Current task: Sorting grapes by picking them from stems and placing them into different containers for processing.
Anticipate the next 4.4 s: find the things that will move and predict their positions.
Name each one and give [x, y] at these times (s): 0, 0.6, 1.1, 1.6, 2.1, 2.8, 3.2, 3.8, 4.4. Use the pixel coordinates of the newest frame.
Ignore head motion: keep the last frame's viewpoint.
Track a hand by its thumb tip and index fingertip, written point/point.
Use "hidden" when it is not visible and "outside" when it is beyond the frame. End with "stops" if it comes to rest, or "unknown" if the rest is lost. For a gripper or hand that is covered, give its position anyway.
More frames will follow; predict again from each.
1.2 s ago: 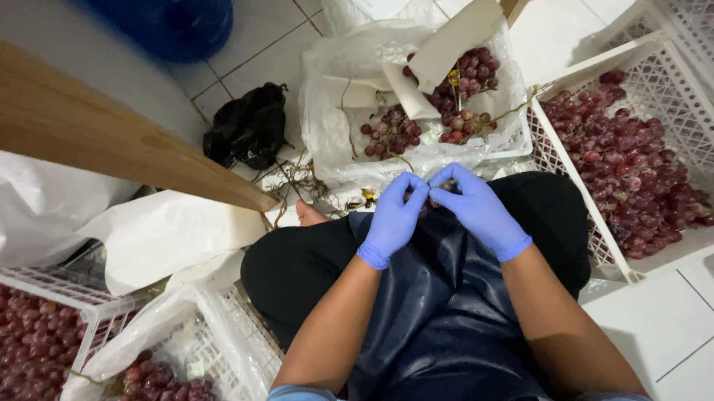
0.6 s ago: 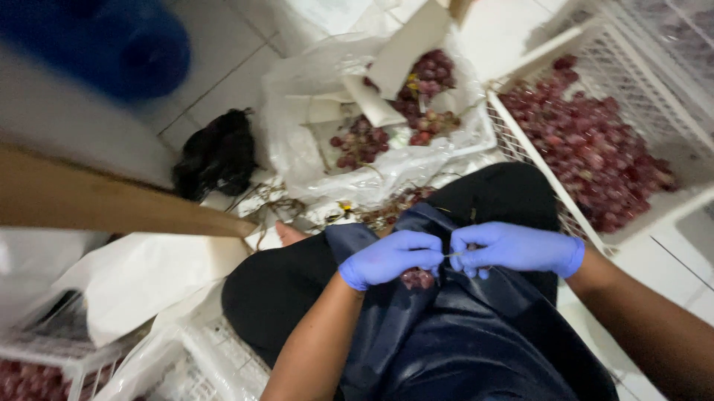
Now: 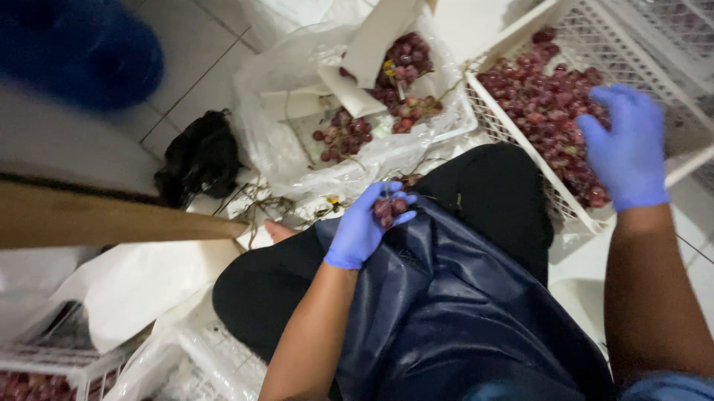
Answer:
small cluster of red grapes: [388, 208] [384, 199] [398, 213] [395, 211] [372, 188] [382, 194] [380, 195] [383, 188] [411, 219]
loose red grapes: hidden hidden hidden hidden hidden hidden [397, 182] [413, 183] [488, 130]
left hand: [376, 184]/[399, 184] [377, 185]/[387, 178] [403, 209]/[404, 211] [394, 196]/[403, 197] [361, 174]/[370, 166] [380, 187]/[383, 176] [387, 195]/[385, 180] [389, 203]/[387, 170] [413, 204]/[417, 176]
right hand: [581, 123]/[592, 96] [396, 180]/[389, 174] [411, 211]/[415, 206] [419, 180]/[409, 176] [369, 206]/[364, 170] [385, 198]/[386, 182] [388, 194]/[388, 184] [397, 195]/[396, 185] [492, 140]/[490, 140]

